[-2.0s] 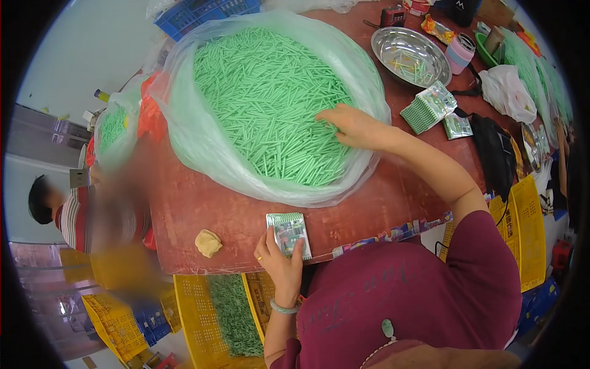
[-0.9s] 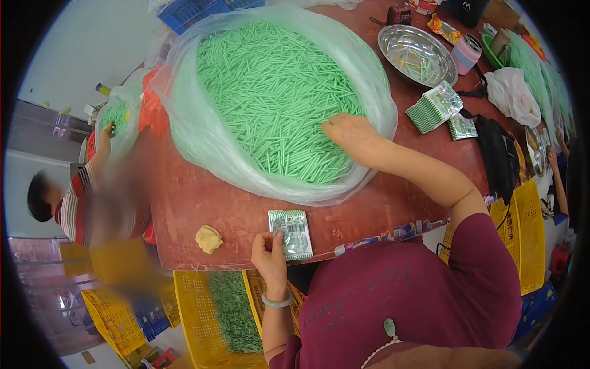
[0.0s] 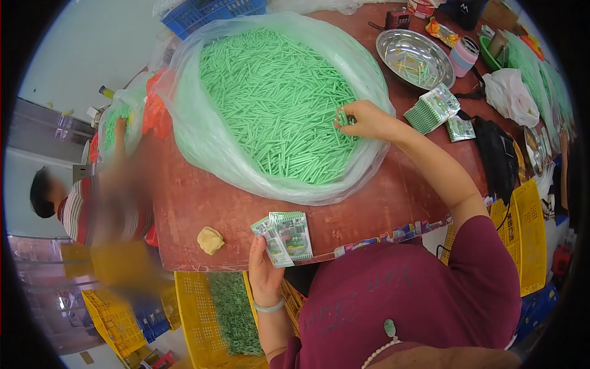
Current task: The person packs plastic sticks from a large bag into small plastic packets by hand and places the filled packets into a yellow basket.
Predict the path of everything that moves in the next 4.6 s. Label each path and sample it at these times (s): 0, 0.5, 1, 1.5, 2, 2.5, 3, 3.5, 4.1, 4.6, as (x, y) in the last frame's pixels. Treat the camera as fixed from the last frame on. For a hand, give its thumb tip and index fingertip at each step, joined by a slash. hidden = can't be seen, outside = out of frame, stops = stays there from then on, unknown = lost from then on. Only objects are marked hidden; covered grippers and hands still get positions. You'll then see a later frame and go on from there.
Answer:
small green and clear plastic packet: (273, 242) (305, 216) (310, 190) (332, 160) (327, 164) (326, 163) (336, 159) (341, 136) (325, 134) (258, 214)
bunch of green plastic sticks: (344, 119) (349, 110) (354, 102) (345, 114) (354, 100) (346, 111) (344, 113) (333, 103) (323, 131) (258, 213)
left hand: (261, 236)/(267, 224) (296, 208)/(296, 196) (299, 182)/(303, 176) (322, 148)/(328, 140) (319, 156)/(320, 158) (316, 159)/(319, 154) (326, 152)/(327, 141) (330, 127)/(325, 112) (299, 119)/(300, 114) (259, 219)/(251, 201)
right hand: (346, 129)/(340, 125) (344, 125)/(339, 119) (344, 111)/(344, 108) (335, 127)/(334, 123) (346, 101)/(342, 98) (336, 126)/(333, 121) (334, 130)/(331, 124) (325, 118)/(315, 101) (317, 129)/(295, 86) (292, 184)/(263, 172)

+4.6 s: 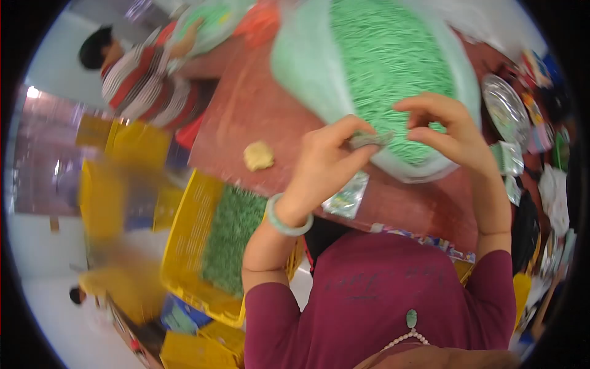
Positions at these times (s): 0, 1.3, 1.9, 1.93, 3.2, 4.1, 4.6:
left hand: (366, 147)/(368, 127) (229, 189)/(227, 189) (227, 175)/(220, 174) (227, 176)/(219, 176) (190, 179)/(184, 176) (344, 188)/(332, 183) (344, 188)/(330, 186)
right hand: (412, 134)/(399, 109) (418, 108)/(417, 99) (421, 111)/(418, 102) (421, 111)/(418, 102) (450, 126)/(444, 115) (440, 136)/(436, 131) (444, 132)/(441, 124)

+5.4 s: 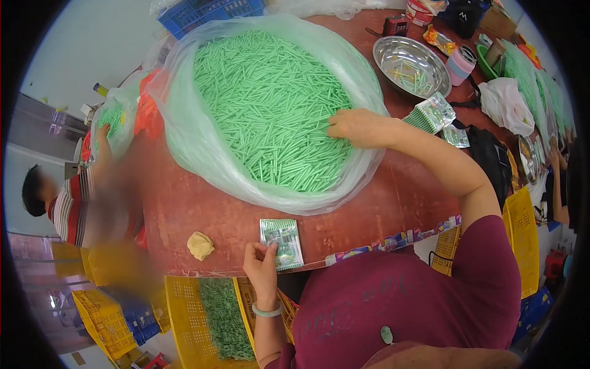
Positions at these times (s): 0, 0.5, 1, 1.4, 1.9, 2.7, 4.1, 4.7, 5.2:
small green and clear plastic packet: (282, 244) (282, 244) (282, 244) (282, 244) (274, 251) (270, 249) (323, 160) (309, 146) (175, 284)
bunch of green plastic sticks: hidden hidden hidden hidden (327, 144) (336, 117) (327, 125) (304, 152) (171, 286)
left hand: (273, 245)/(266, 252) (269, 246)/(267, 243) (267, 245)/(259, 235) (264, 248)/(260, 239) (257, 243)/(265, 231) (262, 242)/(263, 230) (306, 148)/(315, 141) (310, 150)/(310, 143) (169, 287)/(166, 283)
right hand: (350, 136)/(340, 136) (344, 138)/(335, 133) (350, 134)/(342, 123) (336, 156)/(329, 146) (337, 152)/(332, 144) (335, 135)/(325, 128) (320, 142)/(303, 126) (316, 134)/(300, 122) (290, 149)/(279, 142)

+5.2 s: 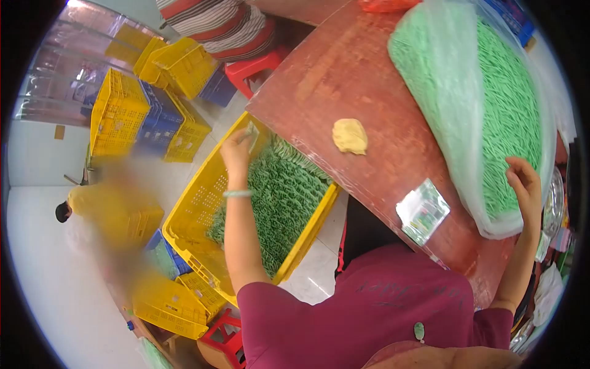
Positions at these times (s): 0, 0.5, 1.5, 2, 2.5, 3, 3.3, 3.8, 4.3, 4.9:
small green and clear plastic packet: (423, 212) (423, 212) (423, 212) (423, 212) (423, 212) (423, 204) (432, 214) (437, 216) (469, 221) (487, 207)
left hand: (249, 136)/(248, 129) (273, 126)/(273, 126) (425, 215)/(421, 206) (426, 209)/(419, 203) (428, 208)/(428, 201) (437, 201)/(442, 194) (449, 205)/(453, 199) (455, 210)/(460, 203) (489, 217)/(492, 210) (507, 204)/(506, 200)
right hand: (509, 175)/(507, 161) (503, 171)/(502, 161) (517, 191)/(520, 185) (508, 206)/(511, 190) (509, 205)/(511, 194) (510, 201)/(512, 188) (508, 201)/(510, 190) (509, 203)/(510, 190) (514, 197)/(515, 193) (516, 198)/(515, 195)

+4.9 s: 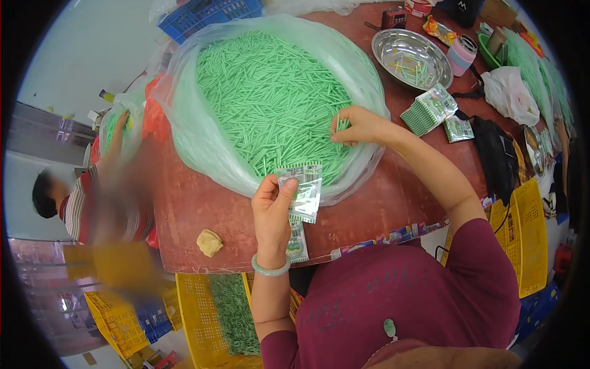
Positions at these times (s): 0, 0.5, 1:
small green and clear plastic packet: (301, 192) (319, 172) (332, 163)
bunch of green plastic sticks: (342, 126) (334, 105) (329, 124)
left hand: (293, 180)/(293, 177) (309, 169)/(311, 166) (312, 150)/(320, 140)
right hand: (332, 138)/(335, 134) (322, 123)/(320, 114) (321, 143)/(319, 137)

